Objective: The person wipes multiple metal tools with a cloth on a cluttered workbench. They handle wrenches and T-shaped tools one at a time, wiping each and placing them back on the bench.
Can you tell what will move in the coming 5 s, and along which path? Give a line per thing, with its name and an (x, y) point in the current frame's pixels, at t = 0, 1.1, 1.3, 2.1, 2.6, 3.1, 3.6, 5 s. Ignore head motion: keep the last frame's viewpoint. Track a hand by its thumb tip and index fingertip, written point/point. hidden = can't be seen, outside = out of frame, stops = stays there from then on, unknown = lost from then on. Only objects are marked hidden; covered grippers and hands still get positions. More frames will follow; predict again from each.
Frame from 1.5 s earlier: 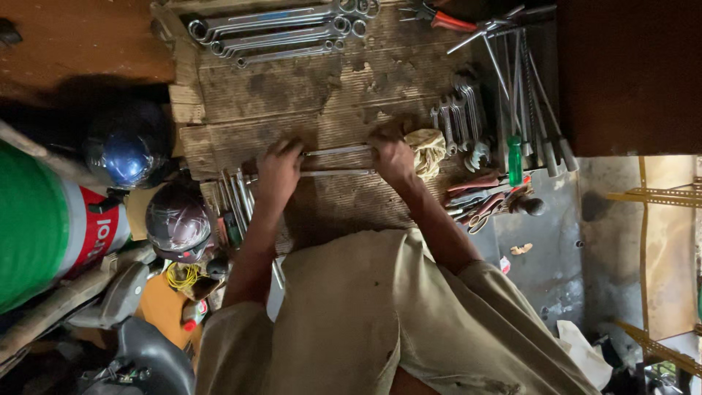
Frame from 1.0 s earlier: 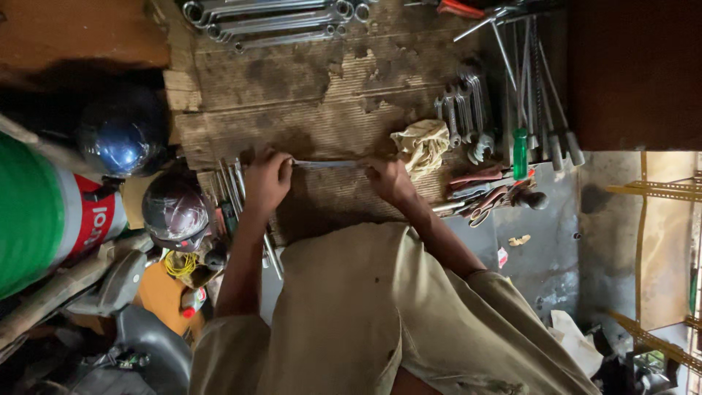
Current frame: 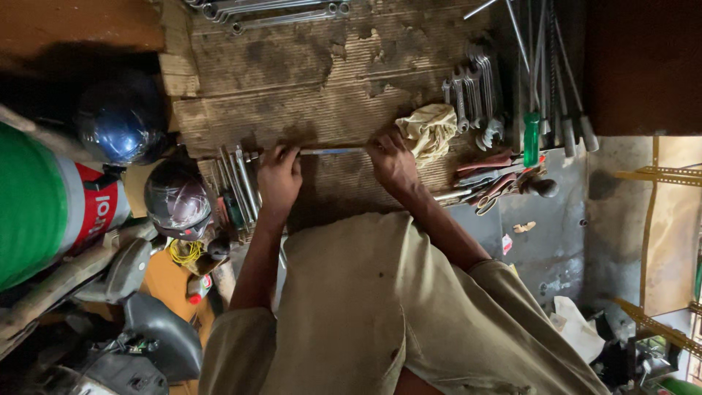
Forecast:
small chrome ring spanner: (331, 151) (304, 85) (297, 66) (294, 45) (290, 39) stops
second small chrome ring spanner: (331, 149) (306, 86) (300, 68) (297, 49) stops
left hand: (295, 160)/(296, 146) (269, 102)/(272, 89) (261, 87)/(264, 70) (257, 70)/(253, 44) (259, 61)/(253, 37) (263, 59)/(254, 44) (256, 63)/(253, 41) (242, 48)/(240, 36)
right hand: (379, 156)/(367, 148) (358, 88)/(345, 78) (353, 72)/(337, 58) (347, 53)/(332, 35) (344, 58)/(330, 32) (345, 53)/(332, 32) (345, 54)/(331, 35) (352, 26)/(354, 15)

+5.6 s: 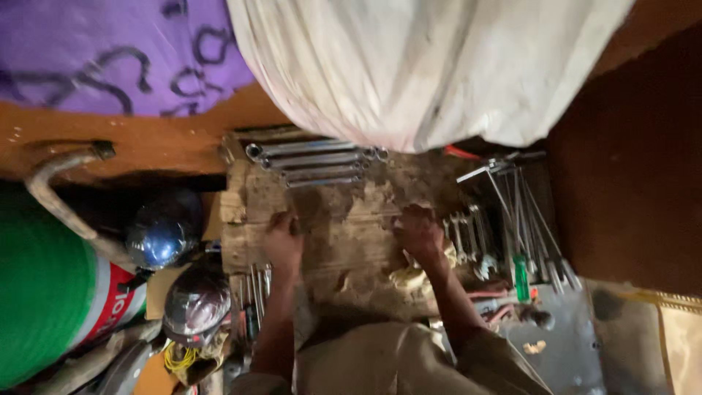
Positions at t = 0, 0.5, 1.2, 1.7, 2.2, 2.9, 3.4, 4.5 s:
pale yellow cloth rag: (415, 272) (376, 266) (424, 286) (429, 290) (429, 290) (429, 290) (429, 290) (419, 280)
bunch of T-handle wrenches with green screwdriver: (524, 219) (524, 219) (524, 219) (508, 201) (518, 210) (510, 218) (349, 248) (289, 268)
left hand: (294, 220)/(293, 211) (350, 248)/(367, 235) (397, 278)/(400, 259) (425, 251)/(423, 226) (471, 231)/(469, 205) (444, 244)/(443, 224) (364, 294)/(340, 256) (304, 277)/(289, 257)
right hand: (395, 222)/(399, 215) (373, 280)/(374, 253) (452, 219)/(484, 208) (478, 214)/(512, 182) (482, 212)/(508, 192) (491, 229)/(502, 218) (334, 248)/(339, 233) (386, 266)/(391, 238)

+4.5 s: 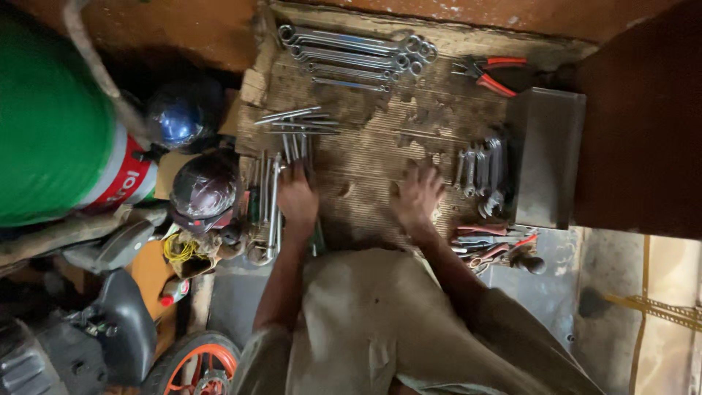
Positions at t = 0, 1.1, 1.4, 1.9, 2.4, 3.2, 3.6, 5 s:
pale yellow cloth rag: (422, 197) (447, 132) (463, 123) (469, 142) (438, 194) (636, 185) (551, 128) (545, 99)
bunch of T-handle wrenches with green screwdriver: (298, 162) (336, 156) stops
ribbed rebar T-handle wrench: hidden (412, 150) (433, 137) (487, 113) (429, 143) (427, 159) hidden hidden
left hand: (310, 184)/(299, 161) (373, 194)/(379, 187) (376, 182)/(380, 162) (408, 180)/(408, 142) (452, 134)/(468, 129) (440, 158)/(449, 151) (431, 179)/(421, 169) (425, 157)/(428, 157)
right hand: (391, 191)/(402, 165) (461, 101)/(434, 109) (500, 92)/(466, 105) (476, 125)/(447, 135) (411, 179)/(401, 194) (618, 208)/(620, 169) (414, 158)/(435, 114) (441, 131)/(449, 104)

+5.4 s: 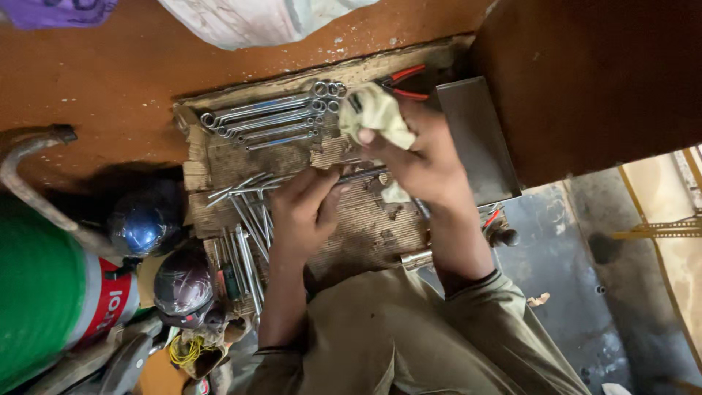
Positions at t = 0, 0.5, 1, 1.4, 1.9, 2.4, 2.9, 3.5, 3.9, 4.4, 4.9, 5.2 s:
pale yellow cloth rag: (376, 118) (373, 182) (377, 122) (392, 119) (379, 162) (360, 210) (366, 226) (407, 144) (327, 146) (392, 146) (358, 201) (348, 207)
ribbed rebar T-handle wrench: (356, 176) (302, 141) (369, 148) (399, 134) (361, 158) (345, 178) (332, 175) (326, 180) (321, 183) (362, 181) (335, 175) (349, 177)
left hand: (341, 179)/(345, 163) (300, 159)/(294, 140) (353, 188)/(362, 171) (362, 191)/(371, 184) (355, 147)/(367, 140) (322, 119)/(336, 111) (287, 105)/(310, 103) (373, 157)/(381, 144) (335, 185)/(340, 177) (357, 181)/(357, 160) (328, 161)/(334, 140) (333, 157)/(339, 137)
right hand: (354, 142)/(355, 119) (402, 151)/(374, 148) (400, 96)/(381, 98) (405, 126)/(393, 110) (350, 177)/(349, 172) (350, 221)/(349, 215) (362, 240)/(362, 231) (379, 183)/(382, 146) (352, 179)/(348, 149) (393, 164)/(393, 143) (373, 183)/(363, 173) (354, 195)/(345, 192)

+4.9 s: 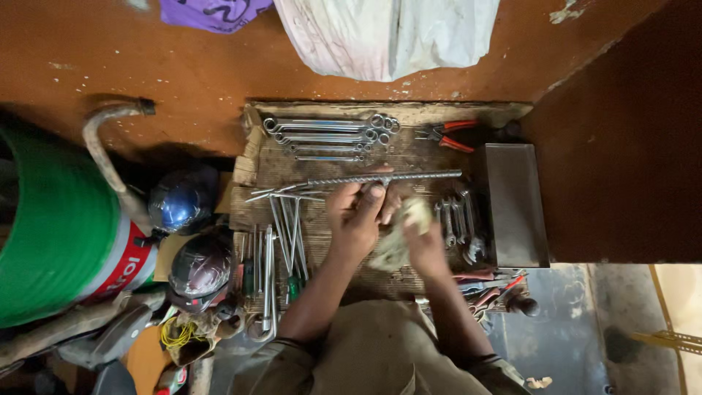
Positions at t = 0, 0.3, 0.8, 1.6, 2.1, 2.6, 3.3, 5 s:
pale yellow cloth rag: (400, 233) (392, 235) (376, 261) (376, 263) (376, 263) (376, 263) (361, 263) (418, 223)
ribbed rebar T-handle wrench: (382, 203) (399, 211) (386, 223) (418, 207) (407, 209) (390, 219) stops
smooth chrome T-handle wrench: hidden hidden hidden hidden hidden hidden (320, 211) (409, 240)
left hand: (379, 189)/(388, 171) (384, 186)/(393, 169) (355, 182)/(368, 166) (346, 178)/(358, 158) (370, 174)/(380, 160) (316, 234)/(304, 217) (323, 207)/(316, 200) unknown
right hand: (407, 218)/(399, 207) (387, 225)/(379, 220) (373, 247)/(366, 238) (365, 261)/(363, 261) (398, 241)/(385, 230) (378, 237)/(373, 233) (371, 269)/(366, 258) (421, 221)/(410, 214)

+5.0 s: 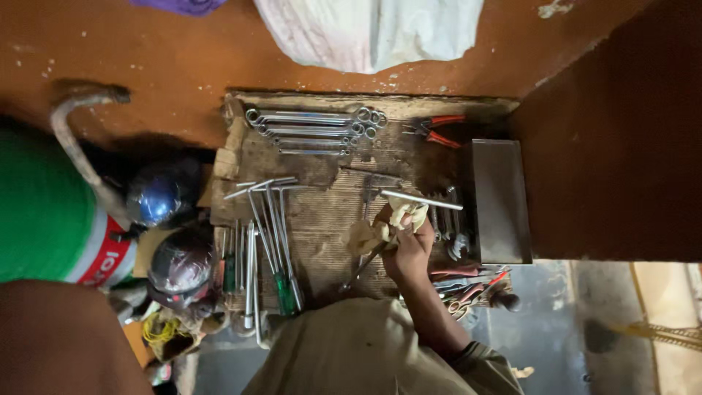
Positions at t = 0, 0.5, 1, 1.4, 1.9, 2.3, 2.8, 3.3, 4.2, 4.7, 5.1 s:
pale yellow cloth rag: (393, 223) (431, 258) (428, 252) (375, 271) (336, 276) (348, 270) (350, 266) (398, 193) hidden (371, 232) (341, 282)
smooth chrome T-handle wrench: (393, 236) (399, 239) (391, 233) (368, 239) (337, 230) (346, 221) (349, 214) (378, 242) (362, 232) (352, 214) (343, 208)
right hand: (405, 217)/(395, 210) (419, 225)/(398, 198) (396, 219)/(384, 211) (363, 242)/(351, 236) (337, 251)/(331, 246) (346, 250)/(338, 246) (347, 258)/(345, 253) (437, 177)/(403, 162) (395, 223)/(408, 205) (388, 217)/(380, 213) (347, 265)/(346, 273)

